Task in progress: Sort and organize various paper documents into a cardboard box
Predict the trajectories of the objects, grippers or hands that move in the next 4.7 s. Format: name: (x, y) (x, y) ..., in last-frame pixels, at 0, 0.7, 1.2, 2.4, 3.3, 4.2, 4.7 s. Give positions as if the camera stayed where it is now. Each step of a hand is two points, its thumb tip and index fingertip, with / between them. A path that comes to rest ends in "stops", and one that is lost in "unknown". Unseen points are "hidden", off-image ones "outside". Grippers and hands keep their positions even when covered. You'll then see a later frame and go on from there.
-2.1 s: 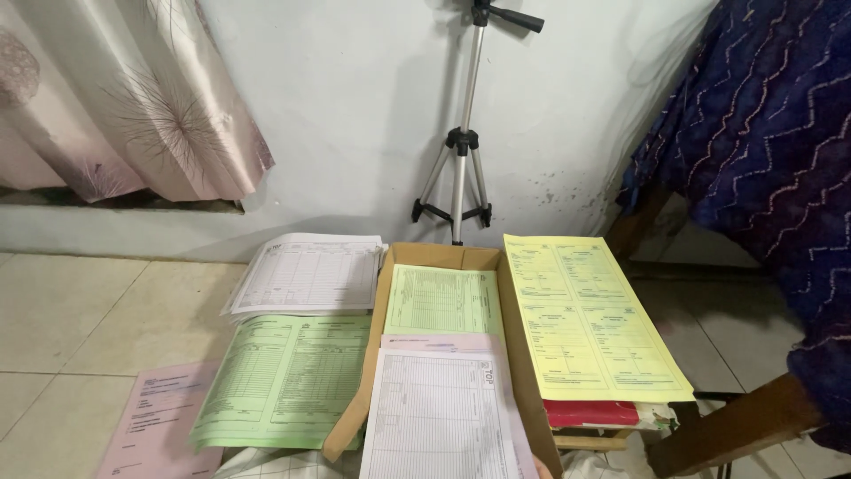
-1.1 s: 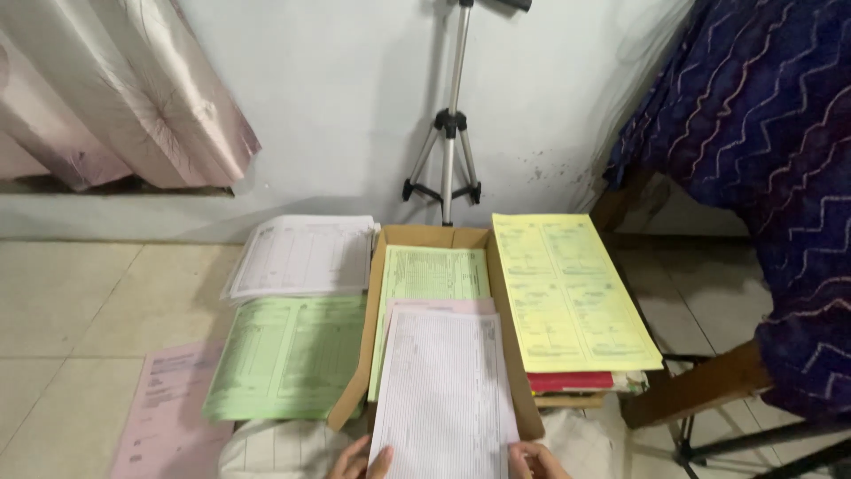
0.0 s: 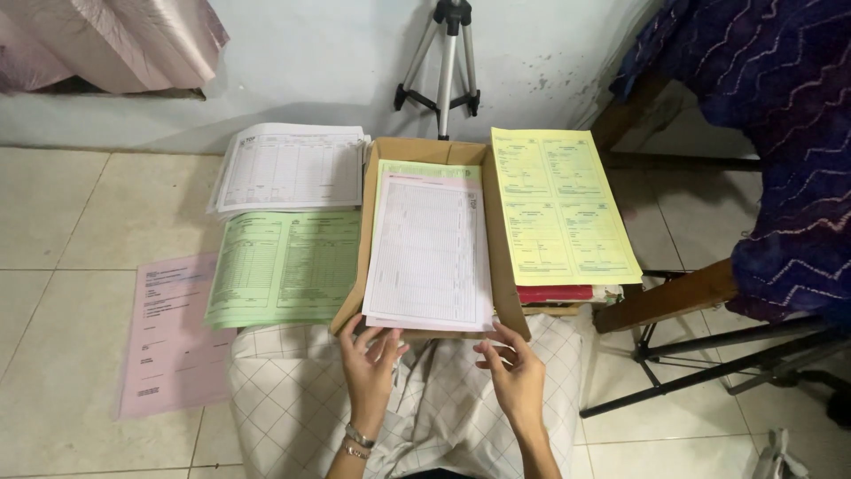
left hand: (396, 335)/(363, 316) (376, 323)/(368, 289) (380, 318)/(373, 300) (387, 316)/(370, 292) (389, 312)/(373, 294) (384, 314)/(369, 293) (441, 336)/(438, 296)
right hand: (485, 342)/(491, 325) (477, 322)/(462, 296) (464, 323)/(461, 299) (424, 310)/(426, 286) (434, 313)/(431, 300) (439, 317)/(440, 296) (488, 300)/(490, 274)

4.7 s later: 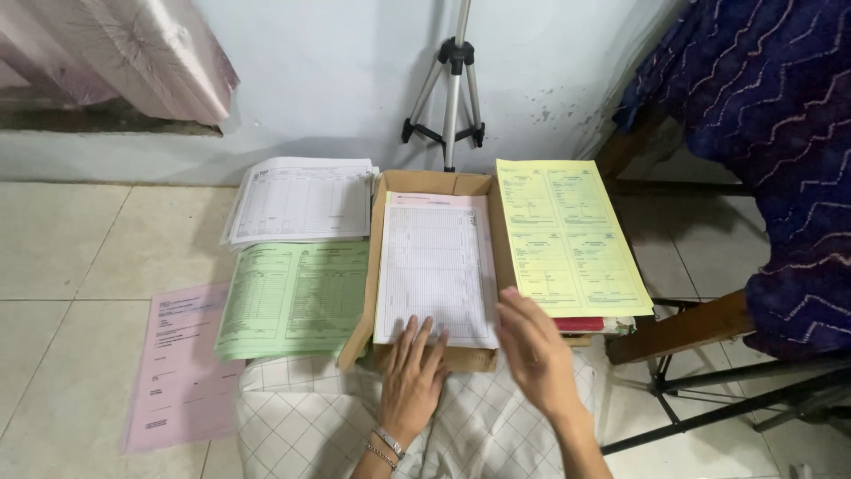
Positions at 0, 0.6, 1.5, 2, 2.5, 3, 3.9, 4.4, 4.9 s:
yellow four-panel form: (569, 234) (569, 234) (567, 234) (567, 233) (565, 238) (566, 239) (567, 235) (531, 240) (447, 253)
left hand: (450, 367)/(446, 327) (441, 366)/(448, 333) (436, 367)/(449, 333) (438, 366)/(448, 332) (438, 367)/(447, 333) (485, 355)/(470, 330) (524, 310)/(516, 302) (479, 283)/(470, 261) (420, 317)/(416, 291)
right hand: (498, 333)/(498, 306) (584, 317)/(578, 298) (593, 303)/(595, 289) (597, 303)/(602, 296) (580, 327)/(586, 308) (581, 328)/(585, 307) (595, 302)/(591, 302) (542, 310)/(530, 311) (547, 330)/(561, 292)

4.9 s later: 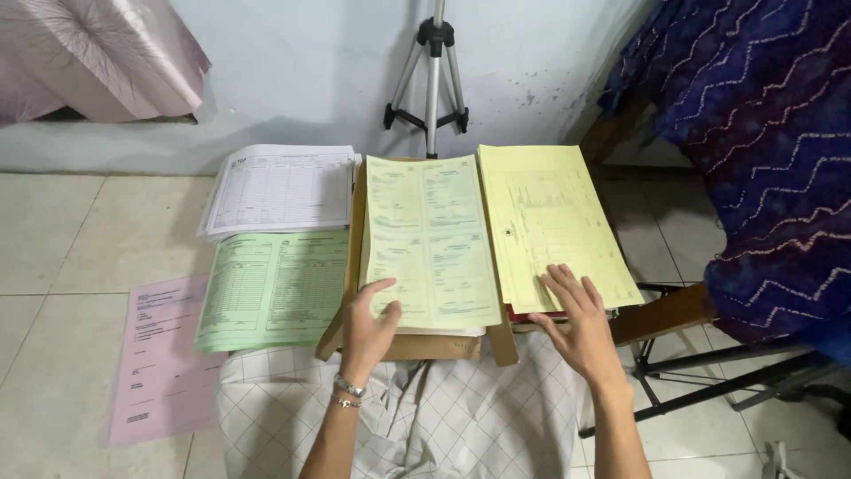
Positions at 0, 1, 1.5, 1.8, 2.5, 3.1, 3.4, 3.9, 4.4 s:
left hand: (398, 304)/(394, 279) (432, 343)/(431, 314) (422, 333)/(427, 313) (408, 346)/(417, 329) (307, 349)/(319, 302) (317, 323)/(319, 313) (316, 327)/(316, 325) (321, 332)/(314, 329) (317, 323)/(317, 316)
right hand: (525, 316)/(539, 277) (519, 307)/(523, 271) (490, 315)/(494, 287) (427, 337)/(422, 311) (428, 332)/(424, 318) stops

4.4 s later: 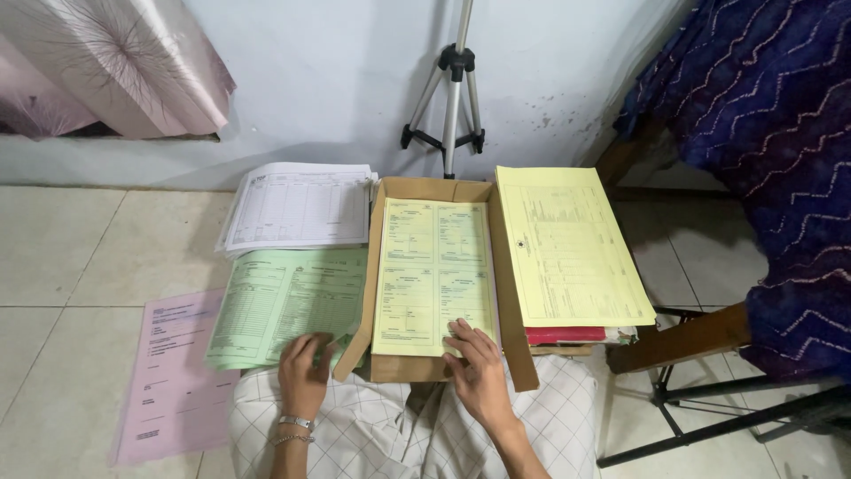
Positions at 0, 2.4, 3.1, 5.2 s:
green two-table form: (290, 306) (445, 279) (440, 275) (432, 275)
pink printed form: (177, 375) (185, 374) (181, 374) (66, 361)
left hand: (333, 344)/(333, 337) (221, 438)/(207, 404) (201, 419)/(212, 417) (102, 413)/(86, 411)

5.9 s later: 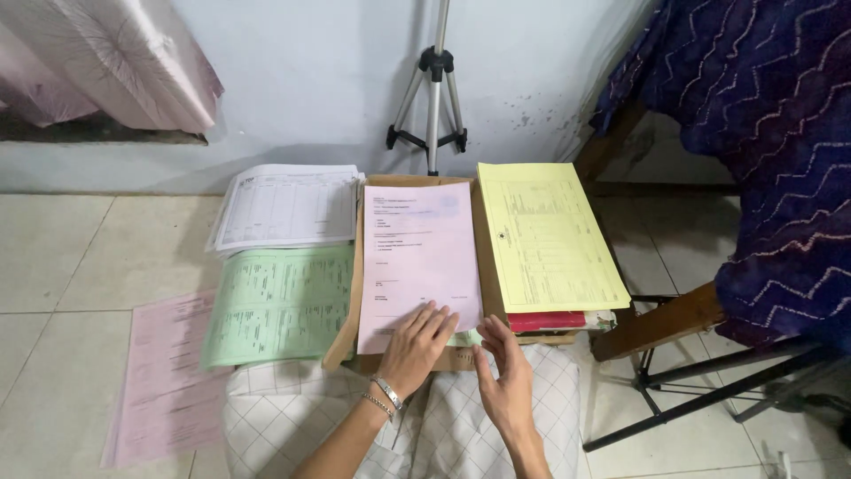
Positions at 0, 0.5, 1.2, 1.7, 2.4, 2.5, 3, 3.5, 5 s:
left hand: (435, 333)/(455, 314) (439, 356)/(448, 329) (413, 326)/(410, 305) (322, 250)/(326, 232) (324, 242)/(331, 230) (325, 239)/(333, 232) (323, 226)/(326, 226) (321, 225)/(320, 221) (314, 215)/(320, 208)
right hand: (476, 348)/(490, 318) (467, 348)/(470, 312) (434, 351)/(434, 324) stops

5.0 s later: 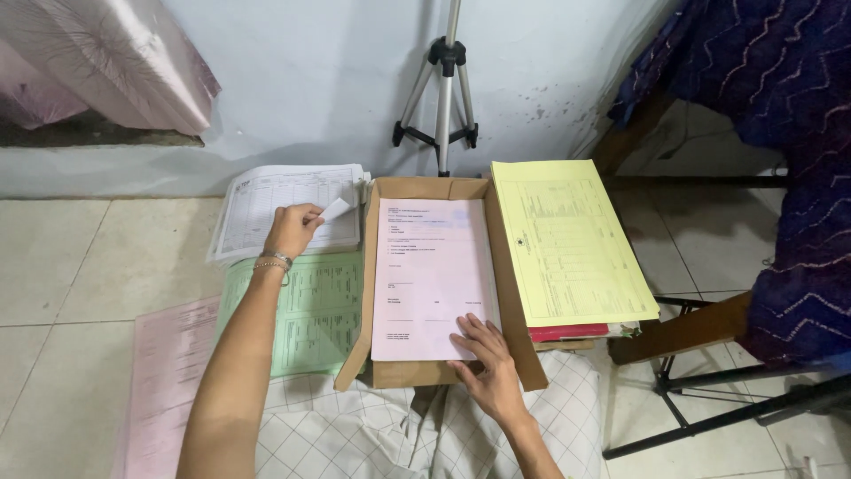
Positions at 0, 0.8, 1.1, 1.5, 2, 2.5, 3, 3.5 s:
white table form: (291, 208) (292, 207) (293, 207) (292, 209) (286, 211) (259, 214) (254, 190) (456, 320)
left hand: (320, 220)/(326, 212) (325, 228)/(322, 223) (332, 233)/(316, 231) (321, 233)/(320, 226) (305, 236)/(304, 227) (261, 237)/(257, 238) (264, 216)/(270, 198) (434, 352)/(455, 353)
right hand: (449, 361)/(450, 338) (449, 361)/(450, 337) (450, 360)/(451, 338) (449, 361)/(452, 338) (451, 363)/(452, 339) (578, 470)/(549, 451) (597, 418)/(570, 403) (515, 458)/(472, 435)

